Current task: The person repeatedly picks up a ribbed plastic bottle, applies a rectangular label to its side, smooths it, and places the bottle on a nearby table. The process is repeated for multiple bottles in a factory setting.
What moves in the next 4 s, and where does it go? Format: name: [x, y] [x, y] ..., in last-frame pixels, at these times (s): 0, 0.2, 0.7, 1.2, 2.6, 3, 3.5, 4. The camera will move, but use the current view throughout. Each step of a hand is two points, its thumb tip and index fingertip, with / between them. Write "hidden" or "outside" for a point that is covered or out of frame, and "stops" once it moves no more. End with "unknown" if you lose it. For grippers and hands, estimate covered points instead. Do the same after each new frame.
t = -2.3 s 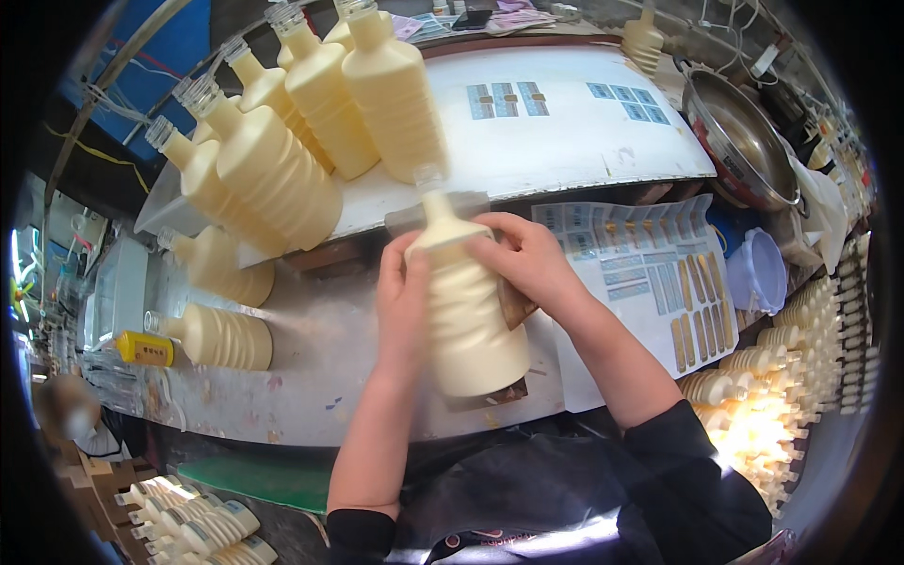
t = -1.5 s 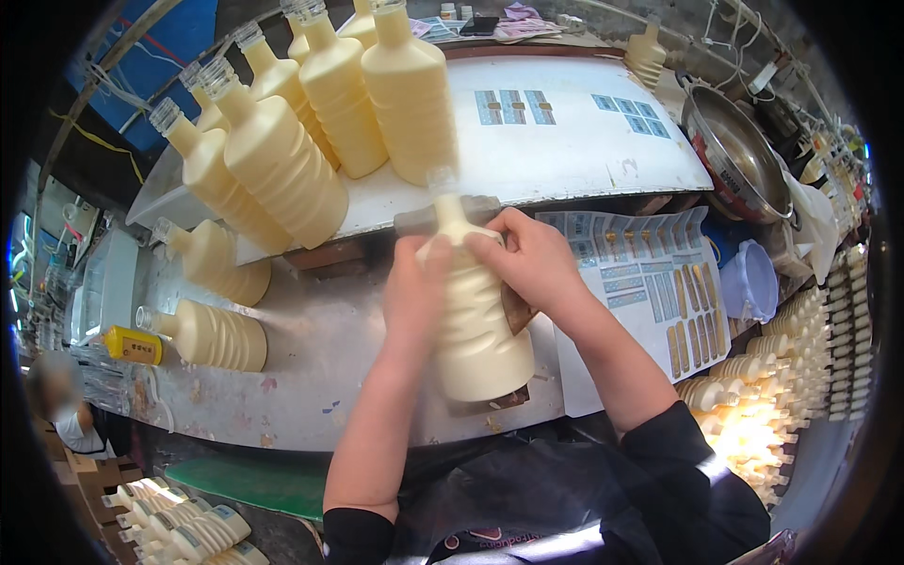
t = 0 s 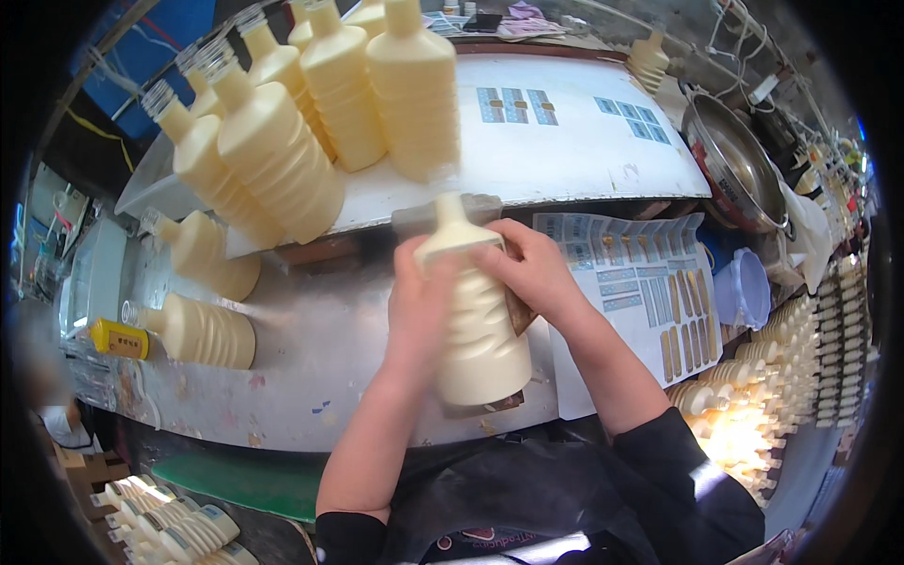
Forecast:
brown scraper card: [521, 311] [527, 297] [524, 271] [484, 203] [458, 198] [493, 203] [492, 201] [481, 199]
left hand: [435, 250]/[436, 242] [424, 248]/[433, 241] [388, 240]/[433, 238] [411, 249]/[429, 243] [407, 247]/[462, 230] [421, 252]/[445, 250] [481, 324]/[421, 257] [495, 330]/[426, 278]
right hand: [478, 244]/[478, 240] [491, 236]/[470, 239] [518, 213]/[491, 225] [491, 212]/[496, 178] [464, 217]/[465, 172] [504, 207]/[508, 174] [501, 207]/[503, 174] [494, 205]/[493, 168]

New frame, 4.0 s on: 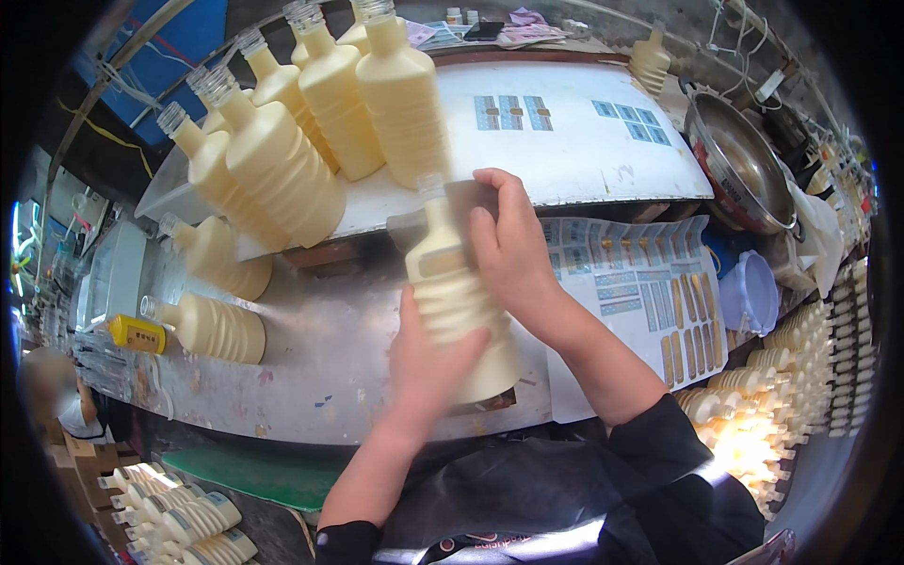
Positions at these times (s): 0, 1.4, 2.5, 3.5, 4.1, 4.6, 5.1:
brown scraper card: [469, 205] [453, 200] [538, 190] [582, 294] [566, 355] [552, 398] [539, 403]
blue label with gold emblem: [538, 113] [538, 113] [538, 113] [549, 214] [468, 375] [470, 367] [468, 364]
left hand: [484, 330]/[422, 280] [501, 327]/[408, 272] [467, 353]/[404, 290] [464, 379]/[407, 333] [456, 358]/[413, 323] [421, 355]/[408, 323] [441, 357]/[411, 323]
right hand: [480, 210]/[481, 175] [465, 203]/[467, 176] [545, 157]/[537, 162] [556, 240]/[554, 235] [528, 374]/[516, 369] [512, 345]/[502, 322] [496, 351]/[488, 327]

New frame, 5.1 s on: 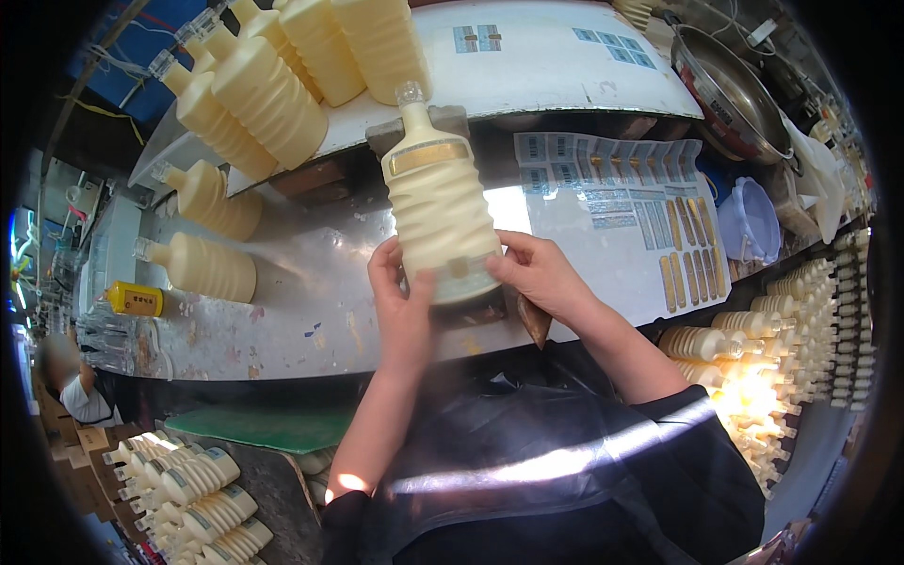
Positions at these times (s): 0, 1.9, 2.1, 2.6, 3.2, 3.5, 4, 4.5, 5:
brown scraper card: [534, 319] [537, 312] [547, 281] [525, 310] [480, 235] [493, 256] [517, 265] [514, 317] [514, 318]
right hand: [485, 262]/[476, 242] [503, 247]/[485, 237] [524, 218]/[499, 217] [481, 264]/[486, 232] [493, 266]/[485, 237] [509, 265]/[508, 238] [525, 262]/[532, 232] [486, 260]/[480, 235] [489, 261]/[481, 241]

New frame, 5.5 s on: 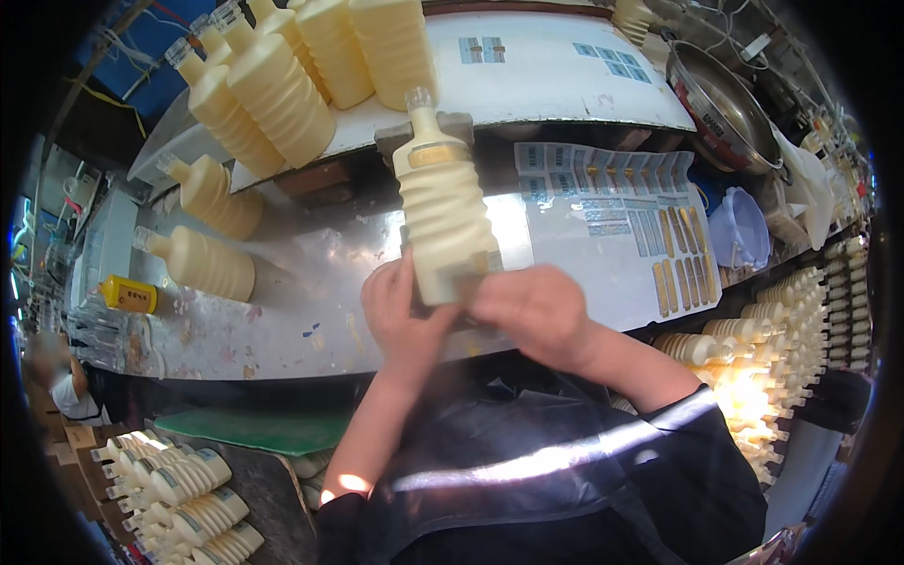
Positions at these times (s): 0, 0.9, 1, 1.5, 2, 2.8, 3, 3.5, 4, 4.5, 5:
brown scraper card: [469, 290] [494, 256] [467, 290] [491, 294] [501, 290] [483, 293] [495, 295] [502, 291] [506, 240] [424, 163] [496, 181]
left hand: [455, 295]/[411, 248] [453, 296]/[402, 246] [426, 269]/[398, 241] [424, 268]/[400, 245] [409, 273]/[404, 243] [454, 291]/[420, 244] [451, 295]/[422, 246] [440, 302]/[405, 254] [447, 297]/[409, 255] [454, 302]/[411, 261] [437, 297]/[396, 253]
right hand: [500, 310]/[489, 300] [500, 260]/[510, 238] [476, 292]/[481, 263] [499, 285]/[506, 262] [512, 280]/[517, 261] [484, 290]/[484, 264] [503, 282]/[504, 260] [511, 278]/[510, 259] [523, 228]/[525, 201] [436, 182]/[426, 162] [510, 165]/[504, 155]

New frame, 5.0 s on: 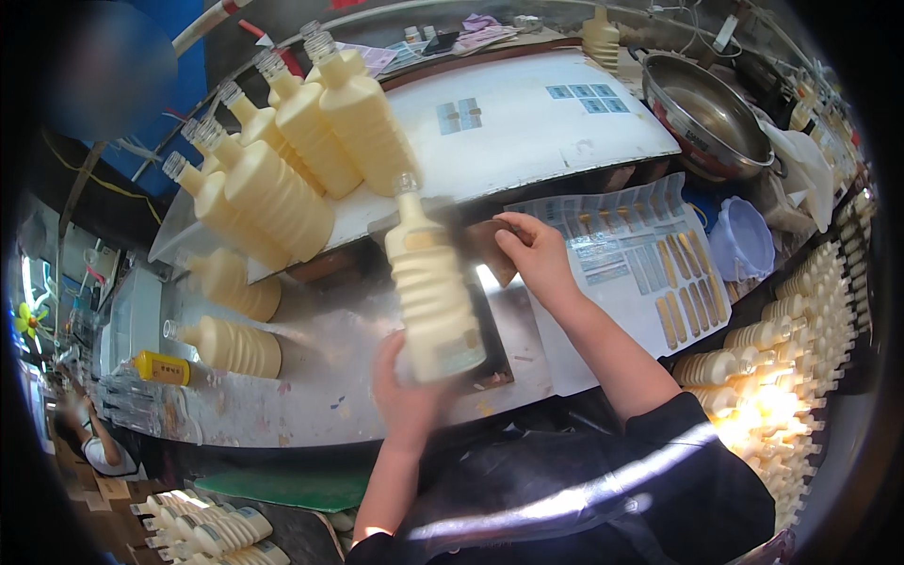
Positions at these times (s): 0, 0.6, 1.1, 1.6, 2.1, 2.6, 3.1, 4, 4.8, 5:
brown scraper card: [490, 249] [611, 381] [603, 361] [604, 363] [605, 366] [608, 372] [559, 337] [500, 295] [506, 289] [505, 288]
narrow blue strip label: [609, 277] [609, 277] [605, 280] [591, 328] [599, 353] [528, 347] [417, 252] [427, 252] stops
left hand: [447, 365]/[404, 331] [455, 364]/[440, 328] [562, 379]/[571, 355] [566, 362]/[572, 329] [577, 368]/[582, 350] [511, 345]/[518, 356] [376, 247]/[385, 249] [393, 253]/[392, 247] [393, 257]/[401, 247] [402, 255]/[400, 244]
right hand: [501, 231]/[495, 221] [595, 336]/[595, 332] [602, 322]/[596, 291] [618, 374]/[614, 333] [614, 389]/[611, 372] [570, 333]/[547, 334] [478, 237]/[450, 240] [451, 239]/[455, 234] [457, 232]/[463, 231] [456, 233]/[462, 230]

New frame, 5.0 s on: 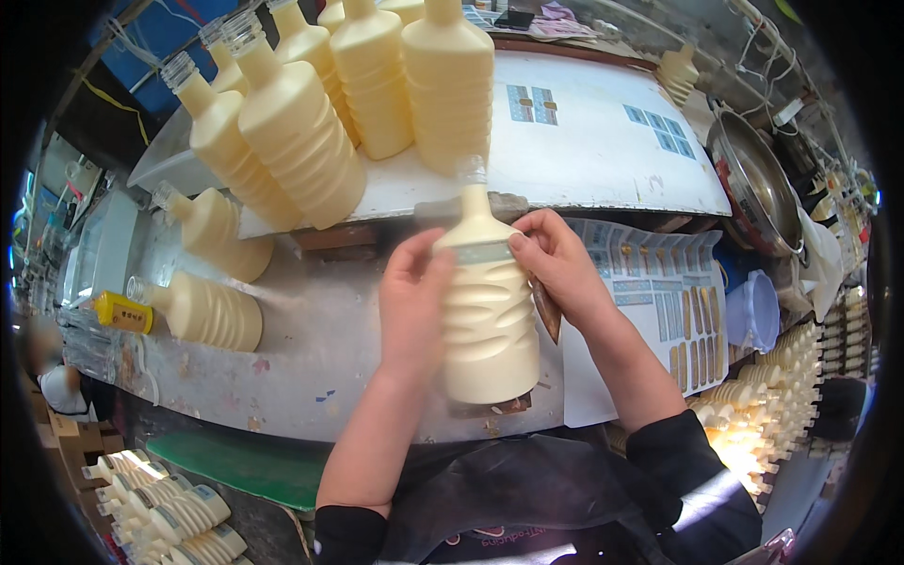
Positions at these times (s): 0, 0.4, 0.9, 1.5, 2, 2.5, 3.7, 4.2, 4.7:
brown scraper card: [547, 311] [548, 314] [535, 320] [539, 351] [546, 324] [551, 314] [540, 319] [542, 316] [465, 203]
narrow blue strip label: [479, 253] [475, 253] [467, 256] [460, 257] [477, 255] [480, 252] [476, 254] [479, 252] hidden
left hand: [445, 249]/[441, 233] [424, 256]/[428, 234] [425, 257]/[425, 235] [433, 275]/[439, 245] [469, 284]/[431, 245] [460, 274]/[428, 236] [441, 249]/[436, 237] [440, 250]/[439, 237] [434, 238]/[434, 234]
right hand: [510, 237]/[512, 233] [516, 238]/[499, 232] [499, 243]/[492, 234] [517, 265]/[500, 234] [516, 261]/[490, 239] [526, 242]/[505, 231] [508, 242]/[499, 239] [510, 242]/[500, 238] [484, 204]/[488, 171]

